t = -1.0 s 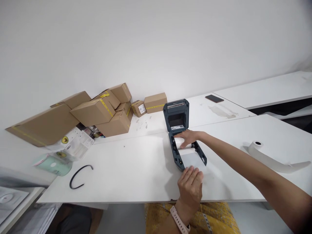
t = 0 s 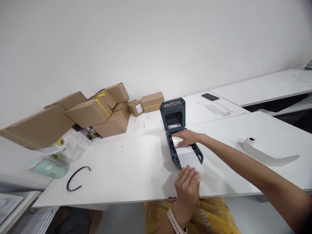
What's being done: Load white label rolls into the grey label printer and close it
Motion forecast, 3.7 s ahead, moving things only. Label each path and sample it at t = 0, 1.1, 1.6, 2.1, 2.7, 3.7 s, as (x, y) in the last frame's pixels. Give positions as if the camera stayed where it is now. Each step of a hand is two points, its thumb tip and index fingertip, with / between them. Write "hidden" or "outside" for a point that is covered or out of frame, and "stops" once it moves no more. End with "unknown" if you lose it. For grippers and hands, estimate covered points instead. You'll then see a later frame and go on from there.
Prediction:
left hand: (196, 179)/(201, 174) (195, 176)/(199, 172) (195, 175)/(199, 171) (197, 175)/(201, 173) (195, 176)/(201, 173) (175, 151)/(179, 144)
right hand: (178, 145)/(171, 135) (179, 143)/(171, 134) (180, 144)/(172, 135) (179, 146)/(172, 135) (178, 151)/(172, 136) (186, 99)/(179, 106)

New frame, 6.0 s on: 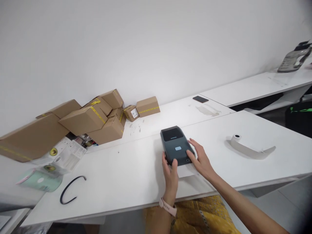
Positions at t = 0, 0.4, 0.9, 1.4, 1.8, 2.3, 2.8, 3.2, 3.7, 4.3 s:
grey label printer: (176, 146) (175, 146) (175, 146) (176, 147) (176, 147) (176, 145) (175, 141) (171, 134) stops
left hand: (173, 159)/(165, 153) (165, 170)/(163, 163) (166, 169)/(164, 164) (176, 167)/(164, 156) (176, 166)/(165, 156) (173, 163)/(163, 154) (163, 151)/(159, 144) (164, 155)/(161, 150) (164, 139)/(159, 133) (164, 139)/(157, 131)
right hand: (188, 151)/(186, 141) (182, 156)/(177, 149) (181, 157)/(177, 148) (184, 158)/(181, 145) (191, 155)/(191, 145) (189, 153)/(190, 142) (180, 122)/(178, 118) (169, 98)/(170, 106) (171, 132)/(167, 128) (174, 144)/(167, 138)

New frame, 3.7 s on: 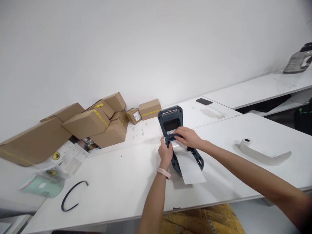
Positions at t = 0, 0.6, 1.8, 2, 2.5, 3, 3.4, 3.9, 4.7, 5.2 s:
wide white label roll: (179, 146) (178, 146) (208, 131) (206, 131) (204, 132) stops
narrow white label roll: (245, 144) (245, 144) (245, 144) (245, 144) (238, 152) (230, 160) (190, 155) (184, 151) (177, 147) (177, 149)
right hand: (177, 136)/(173, 132) (180, 149)/(172, 142) (209, 133)/(205, 123) (205, 132)/(205, 123) (220, 133)/(222, 129) (238, 161)/(226, 156) (195, 150)/(185, 148) (178, 147)/(174, 144) (179, 148)/(173, 148) (179, 153)/(176, 149)

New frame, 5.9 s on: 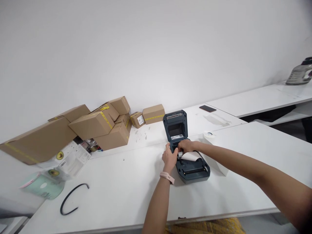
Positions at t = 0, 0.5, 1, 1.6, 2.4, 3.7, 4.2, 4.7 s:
grey label printer: (182, 146) (182, 145) (182, 144) (183, 144) (183, 144) (182, 143) (189, 153) (189, 157)
left hand: (176, 149)/(171, 144) (178, 148)/(175, 146) (176, 153)/(176, 147) (182, 167)/(185, 156) (197, 175)/(199, 168) (199, 181)/(204, 178) (198, 184)/(204, 180) (201, 188)/(203, 187)
right hand: (184, 155)/(180, 153) (184, 154)/(182, 153) (200, 164)/(190, 163) (201, 170)/(195, 170) (203, 183)/(196, 180) (180, 105)/(175, 109) (205, 165)/(199, 152) (204, 163)/(201, 160)

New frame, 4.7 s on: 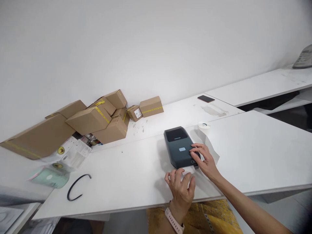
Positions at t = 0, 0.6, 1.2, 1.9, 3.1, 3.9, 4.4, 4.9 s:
grey label printer: (180, 148) (181, 149) (179, 148) (180, 147) (180, 147) (180, 146) (178, 139) (181, 144)
left hand: (189, 177)/(191, 175) (175, 154)/(173, 148) (180, 163)/(168, 151) (171, 163)/(170, 153) (193, 174)/(198, 182) (174, 156)/(165, 147) (170, 143)/(163, 135) unknown
right hand: (193, 154)/(191, 152) (192, 151)/(191, 145) (186, 160)/(182, 150) (185, 158)/(181, 151) (190, 157)/(182, 151) (195, 151)/(194, 138) (180, 111)/(179, 109) (186, 130)/(184, 128)

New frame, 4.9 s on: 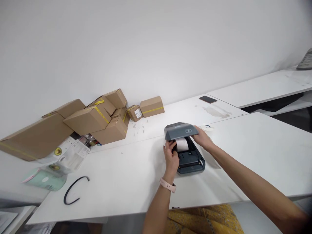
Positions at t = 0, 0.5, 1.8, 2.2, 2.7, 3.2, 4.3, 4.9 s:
grey label printer: (184, 147) (181, 141) (179, 139) stops
narrow white label roll: (181, 144) (181, 144) (181, 144) (180, 147) (180, 151) (182, 151) (241, 135) (237, 140)
right hand: (189, 133)/(188, 130) (179, 118)/(178, 115) (181, 118)/(184, 124) (174, 137)/(174, 138) (185, 146)/(191, 163) (178, 143)/(177, 145) (234, 139)/(232, 138) (236, 142)/(238, 136)

